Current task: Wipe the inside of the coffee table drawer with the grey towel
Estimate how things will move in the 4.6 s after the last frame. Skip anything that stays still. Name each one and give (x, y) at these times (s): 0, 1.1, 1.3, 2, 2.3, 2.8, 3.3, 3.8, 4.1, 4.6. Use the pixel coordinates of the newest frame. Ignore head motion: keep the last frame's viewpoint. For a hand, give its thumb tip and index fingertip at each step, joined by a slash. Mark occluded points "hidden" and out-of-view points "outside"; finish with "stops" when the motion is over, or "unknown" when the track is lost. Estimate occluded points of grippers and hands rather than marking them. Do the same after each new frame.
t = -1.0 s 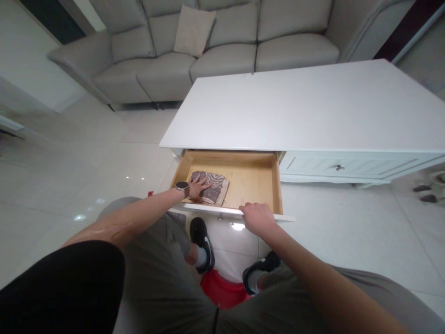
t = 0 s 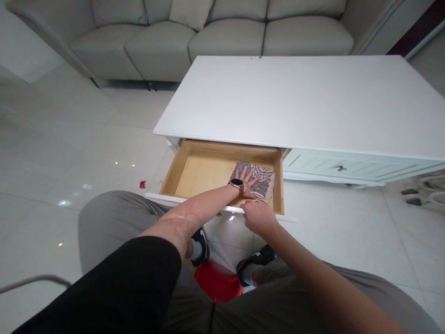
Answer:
grey patterned towel: (252, 181) (214, 180) (214, 180) (199, 181) (197, 181) (223, 188) (261, 194) (231, 188) (198, 183) (235, 167)
left hand: (257, 199)/(258, 177) (185, 222)/(190, 208) (203, 220)/(209, 206) (238, 219)/(245, 212) (236, 218)/(243, 215) (235, 218)/(247, 209) (235, 219)/(247, 210) (235, 220)/(247, 210) (236, 221)/(244, 215) (236, 220)/(247, 210)

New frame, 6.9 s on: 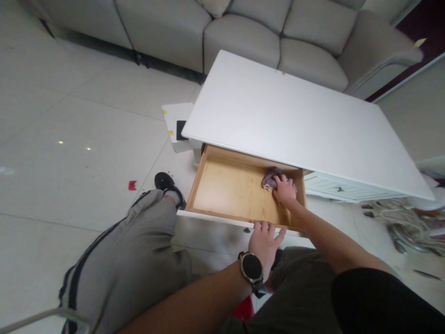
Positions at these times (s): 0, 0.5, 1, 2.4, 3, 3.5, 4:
grey patterned towel: (275, 181) (229, 177) (220, 187) (276, 198) (219, 184) (275, 186) (291, 181)
left hand: (276, 239)/(284, 228) (276, 241)/(277, 237) (277, 240)/(280, 235) (283, 257)/(287, 253) (279, 246)/(284, 242) stops
right hand: (274, 187)/(272, 177) (230, 173)/(230, 161) (220, 191)/(208, 178) (283, 207)/(264, 198) (214, 196)/(208, 179) (270, 191)/(264, 178) (289, 193)/(280, 185)

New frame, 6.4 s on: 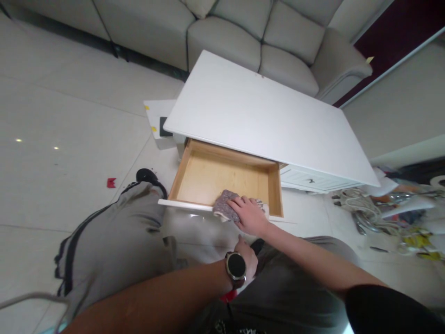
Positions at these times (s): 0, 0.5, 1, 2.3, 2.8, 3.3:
grey patterned towel: (236, 208) (190, 192) (231, 186) hidden (238, 196) (250, 183)
wooden drawer with white front: (227, 183) (227, 183) (231, 175) (234, 170) stops
right hand: (235, 220)/(227, 202) (188, 204)/(177, 187) (231, 198)/(221, 181) unknown

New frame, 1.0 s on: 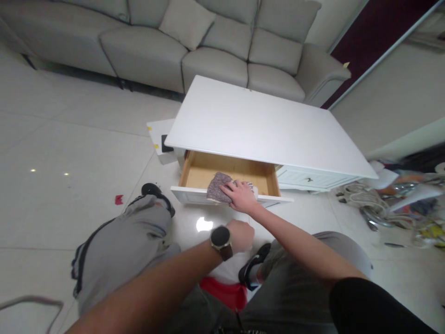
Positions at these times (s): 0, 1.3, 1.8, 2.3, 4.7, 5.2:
grey patterned towel: (229, 190) hidden (239, 200) (248, 186) (209, 203) (216, 201)
left hand: (251, 241)/(249, 241) (188, 183)/(187, 181) (192, 182)/(187, 181) (196, 177)/(193, 180) (219, 203)/(214, 197) (224, 200)/(223, 195)

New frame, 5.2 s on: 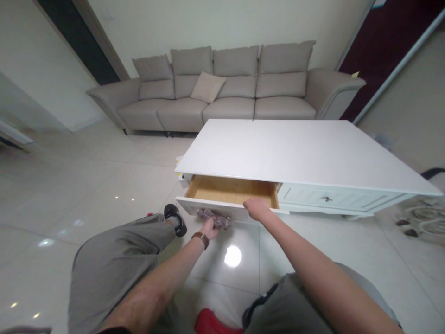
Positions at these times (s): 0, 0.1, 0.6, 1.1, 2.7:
grey patterned towel: (214, 219) (209, 214) (221, 186) (271, 154) (271, 162)
left hand: (221, 219)/(220, 214) (216, 213)/(215, 208) (223, 184)/(225, 183) (218, 182)/(220, 183) (206, 191)/(211, 186)
right hand: (251, 207)/(248, 209) (252, 207)/(248, 209) (234, 202)/(224, 188) (272, 161)/(275, 161) (250, 198)/(249, 188)

